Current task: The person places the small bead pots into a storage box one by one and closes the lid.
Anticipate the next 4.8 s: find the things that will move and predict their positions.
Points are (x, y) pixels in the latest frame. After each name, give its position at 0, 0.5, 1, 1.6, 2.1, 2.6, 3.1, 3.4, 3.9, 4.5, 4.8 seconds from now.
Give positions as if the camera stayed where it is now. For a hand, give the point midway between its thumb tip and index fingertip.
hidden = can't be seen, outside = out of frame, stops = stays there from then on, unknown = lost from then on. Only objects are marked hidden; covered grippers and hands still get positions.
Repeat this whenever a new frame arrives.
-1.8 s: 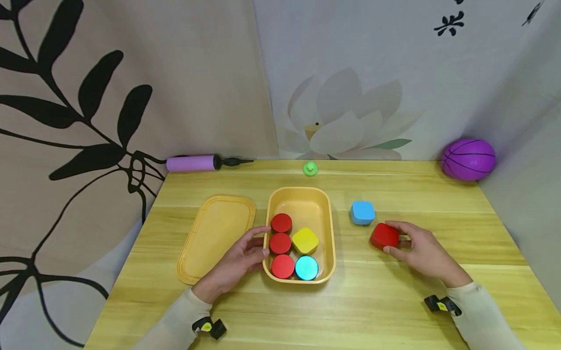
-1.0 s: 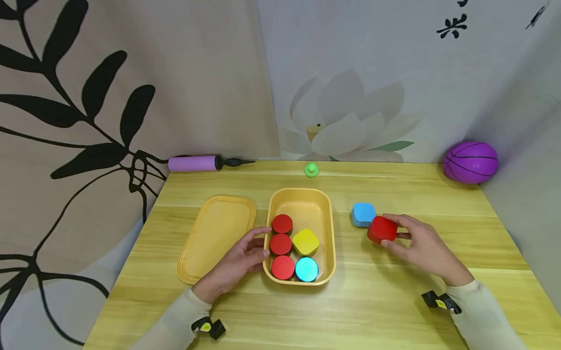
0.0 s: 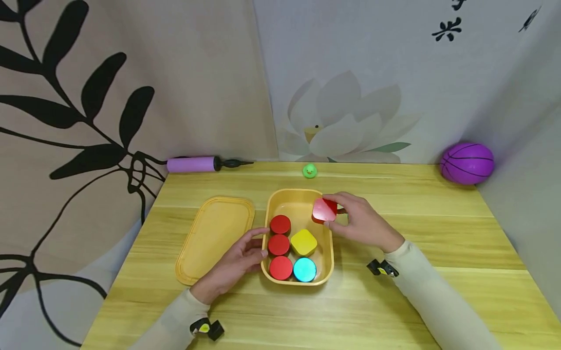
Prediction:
red square bead pot: (324, 211) (302, 219) (300, 225) stops
right hand: (319, 210) (298, 217) (293, 224) (294, 219) (304, 205) (327, 190) (347, 189) (354, 197) (355, 211) (356, 211) (357, 204)

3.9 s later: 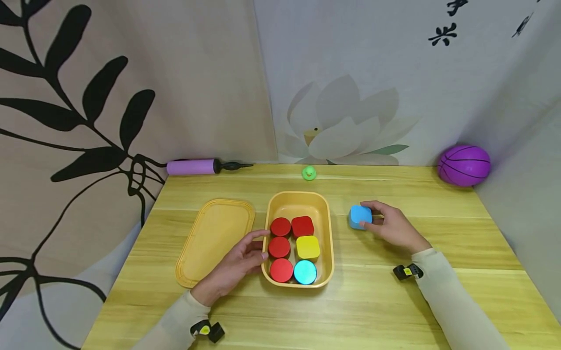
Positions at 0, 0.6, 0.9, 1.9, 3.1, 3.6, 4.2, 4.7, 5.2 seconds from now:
blue square bead pot: (360, 217) (360, 216) (360, 207) (322, 188) (291, 206) stops
left hand: (263, 243) (264, 243) (264, 243) (263, 243) (264, 243) (263, 242) (263, 241) (258, 241) (235, 243)
right hand: (354, 213) (355, 213) (357, 205) (316, 187) (285, 206) (285, 210) (285, 208) (286, 210) (261, 227)

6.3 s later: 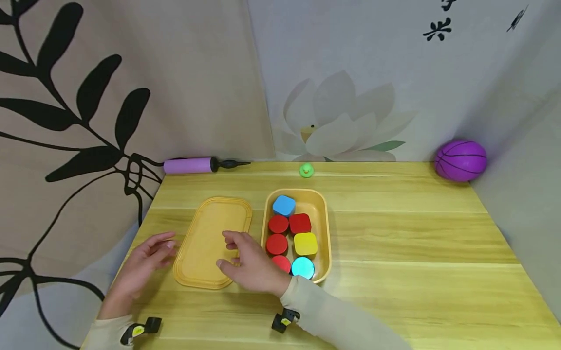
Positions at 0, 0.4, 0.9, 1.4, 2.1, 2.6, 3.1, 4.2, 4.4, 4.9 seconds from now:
yellow storage box lid: (212, 242) (212, 242) (211, 242) (203, 242) (203, 230) (222, 227) (243, 232) (284, 202) (287, 188) (280, 193)
left hand: (170, 238) (168, 241) (173, 241) (168, 244) (163, 238) (181, 232) (202, 235) (246, 226) (250, 212) (243, 185)
right hand: (215, 247) (219, 249) (228, 249) (225, 247) (231, 237) (252, 228) (277, 208) (315, 173) (323, 173) (321, 198)

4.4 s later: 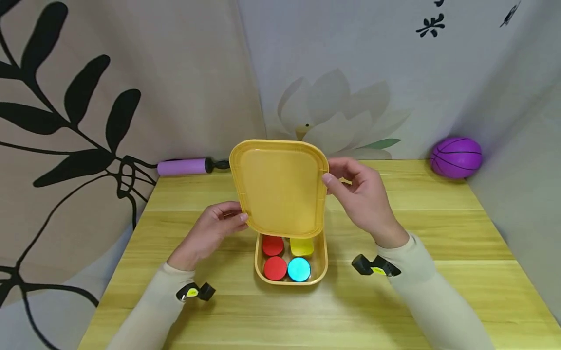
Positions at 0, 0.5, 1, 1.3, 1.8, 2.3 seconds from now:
yellow storage box lid: (280, 189) (274, 194) (285, 209) (287, 218) (289, 231) (291, 235)
left hand: (245, 214) (237, 186) (242, 186) (246, 190) (254, 201) (258, 206)
right hand: (317, 173) (315, 198) (324, 216) (322, 221) (318, 237) (316, 240)

